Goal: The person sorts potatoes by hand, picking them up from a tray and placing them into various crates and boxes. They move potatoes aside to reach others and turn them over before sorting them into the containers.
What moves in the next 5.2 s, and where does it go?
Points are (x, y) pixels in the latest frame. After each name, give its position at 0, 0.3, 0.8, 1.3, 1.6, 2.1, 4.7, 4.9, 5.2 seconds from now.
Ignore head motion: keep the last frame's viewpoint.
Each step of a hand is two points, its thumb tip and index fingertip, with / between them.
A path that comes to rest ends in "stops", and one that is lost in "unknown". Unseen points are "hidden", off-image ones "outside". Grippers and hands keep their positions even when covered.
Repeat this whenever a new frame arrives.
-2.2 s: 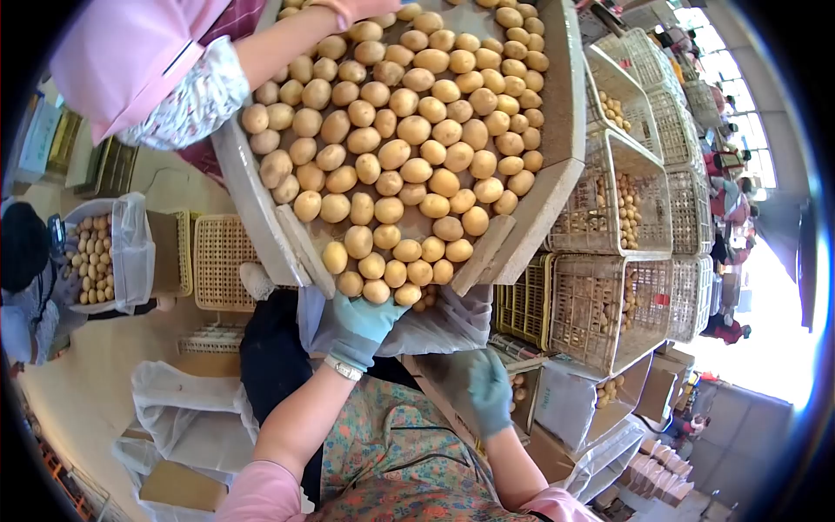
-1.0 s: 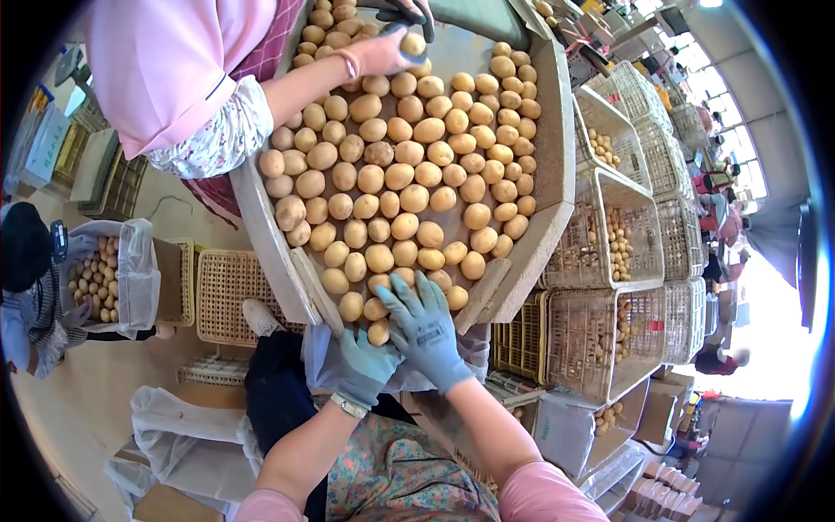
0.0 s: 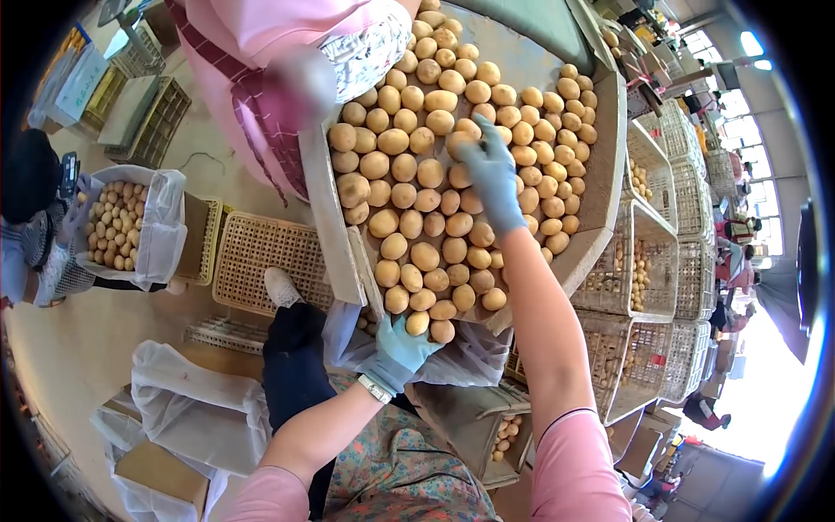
oval tan potato: (459, 144) (461, 218) (459, 340) hidden hidden hidden hidden hidden hidden
oval yellow potato: hidden hidden hidden hidden hidden hidden (514, 405) (524, 419) hidden
left hand: (397, 312)/(421, 291) (387, 303)/(417, 290) (431, 333)/(435, 301) (398, 313)/(422, 290) (382, 305)/(419, 291) (384, 304)/(419, 292) (460, 337)/(446, 301) stops
right hand: (468, 143)/(472, 118) (418, 153)/(421, 145) (434, 350)/(452, 317) (473, 370)/(477, 350) (451, 284)/(457, 262) (458, 286)/(476, 259) (503, 408)/(521, 392) (514, 415)/(526, 402) (481, 314)/(484, 291)

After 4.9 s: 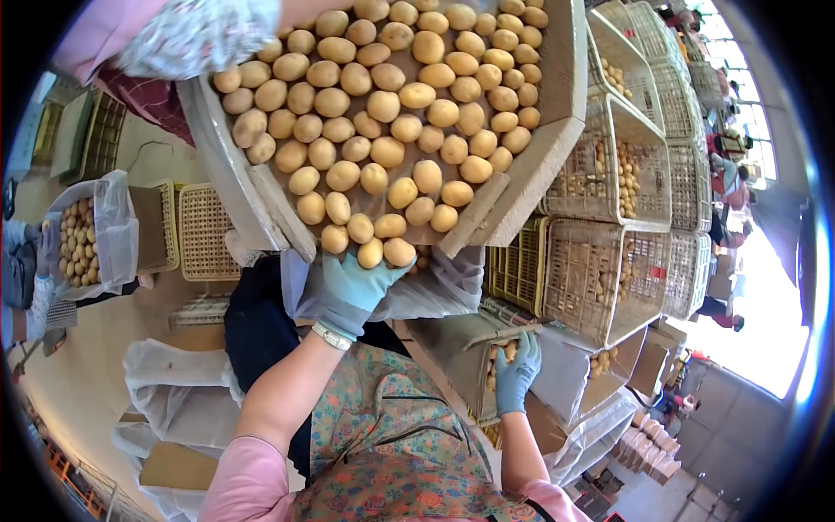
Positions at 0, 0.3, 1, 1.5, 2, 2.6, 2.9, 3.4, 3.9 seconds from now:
round brownish potato: hidden hidden (405, 269) (408, 306) (406, 313) hidden hidden hidden hidden
left hand: (410, 265)/(382, 223) (416, 265)/(387, 220) (339, 239)/(380, 241) (371, 253)/(390, 232) (335, 244)/(357, 224) (335, 239)/(360, 217) (335, 246)/(364, 224) (328, 236)/(373, 215) (331, 236)/(370, 212)
right hand: (498, 346)/(510, 330) (428, 235)/(424, 206) (436, 254)/(395, 248) (415, 318)/(411, 281) (396, 341)/(416, 273) (494, 351)/(504, 330) (317, 231)/(300, 198) (464, 218)/(463, 188) (471, 215)/(464, 191)

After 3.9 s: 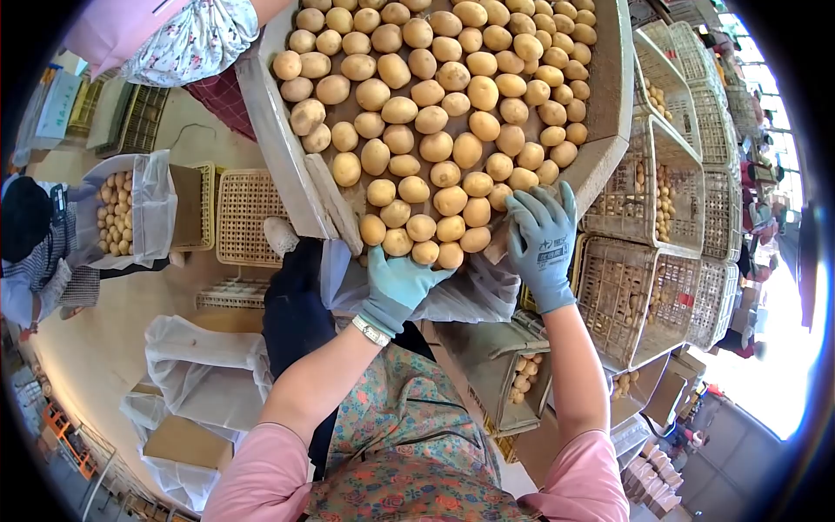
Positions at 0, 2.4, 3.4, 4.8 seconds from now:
round yellow potato: hidden (496, 184) (446, 260) (512, 344)
right hand: (517, 224)/(513, 200) (477, 215)/(477, 192) (496, 259)/(448, 233) (527, 337)/(516, 330)

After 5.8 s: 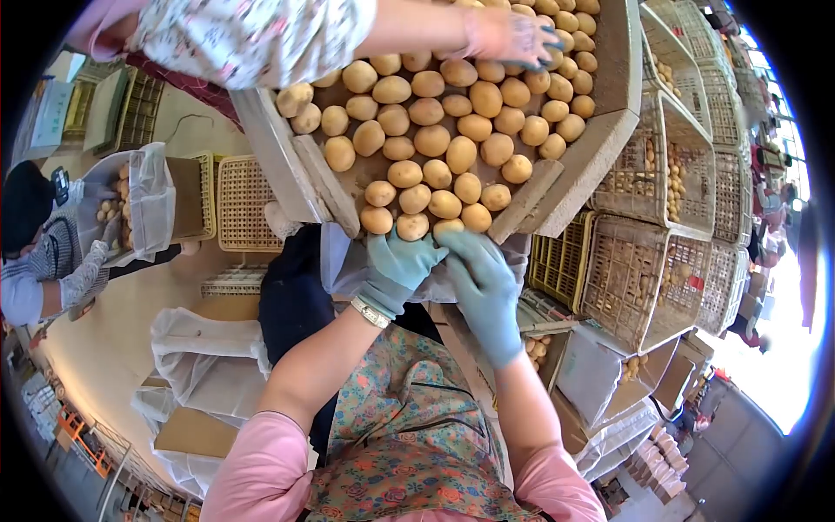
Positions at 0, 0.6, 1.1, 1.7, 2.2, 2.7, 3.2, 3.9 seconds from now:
oval yellow potato: (447, 231) (406, 214) (431, 255) (428, 278) hidden hidden hidden hidden
round tan potato: hidden (432, 236) (428, 301) (448, 294) hidden hidden hidden hidden
left hand: (383, 223)/(416, 203) (375, 217)/(411, 203) (385, 219)/(431, 213) (389, 223)/(430, 212) (379, 213)/(415, 193) (374, 223)/(404, 207) (366, 218)/(402, 197) (376, 212)/(419, 198)
right hand: (451, 263)/(447, 242) (407, 241)/(408, 194) (456, 257)/(412, 243) (413, 297)/(431, 258) (486, 289)/(492, 268) (421, 260)/(425, 231) (382, 205)/(376, 169) (507, 328)/(512, 311)

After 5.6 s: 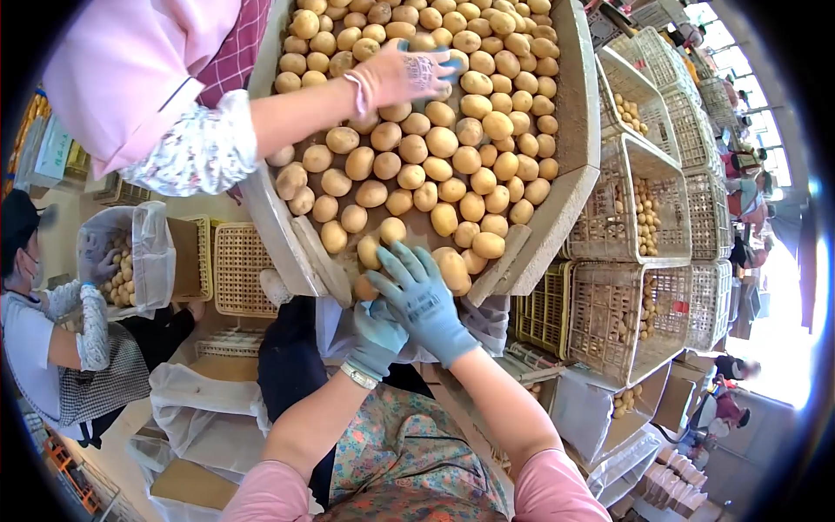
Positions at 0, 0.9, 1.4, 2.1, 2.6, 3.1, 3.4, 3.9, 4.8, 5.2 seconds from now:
left hand: (364, 290)/(392, 271) (368, 282)/(412, 269) (386, 307)/(402, 286) (412, 305)/(398, 274) (366, 288)/(398, 272) (371, 288)/(393, 273) (381, 299)/(381, 282) (373, 281)/(401, 261) (360, 280)/(392, 258) (361, 286)/(391, 268)
right hand: (385, 295)/(373, 270) (406, 386)/(396, 367) (367, 306)/(361, 273) (347, 278)/(338, 240) (399, 268)/(386, 233) (493, 290)/(495, 265) (507, 269)/(509, 244) (504, 270)/(515, 243) stops

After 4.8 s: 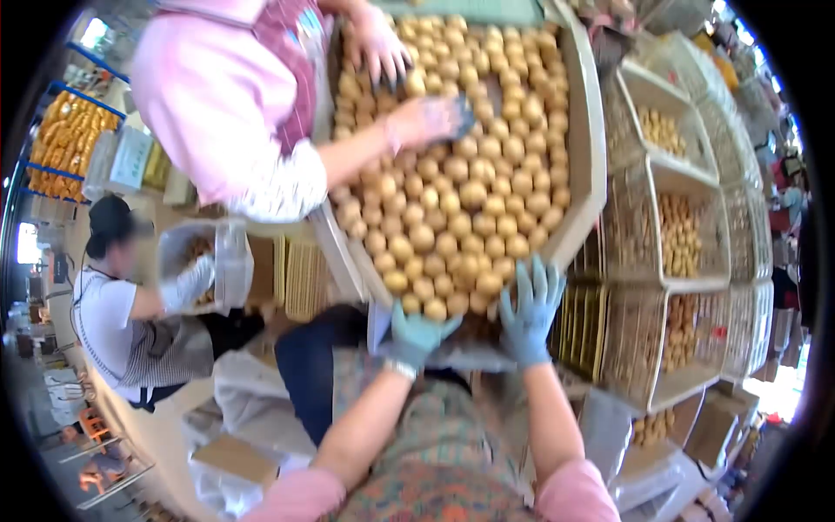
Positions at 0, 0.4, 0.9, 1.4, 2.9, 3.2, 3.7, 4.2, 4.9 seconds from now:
round golden potato: hidden hidden hidden hidden (435, 334) (443, 344) (425, 334) (449, 385) hidden
left hand: (400, 292)/(429, 276) (403, 297)/(430, 285) (410, 304)/(424, 291) (415, 305)/(430, 297) (413, 307)/(429, 301) (404, 297)/(439, 287) (404, 297)/(438, 287) (409, 295)/(438, 283) (396, 308)/(397, 286)
right hand: (510, 292)/(520, 268) (511, 289)/(518, 269) (499, 295)/(504, 271) (433, 322)/(429, 307) (432, 343)/(433, 320) (473, 337)/(446, 324) (423, 346)/(430, 315) (459, 372)/(442, 370) (390, 299)/(378, 275)

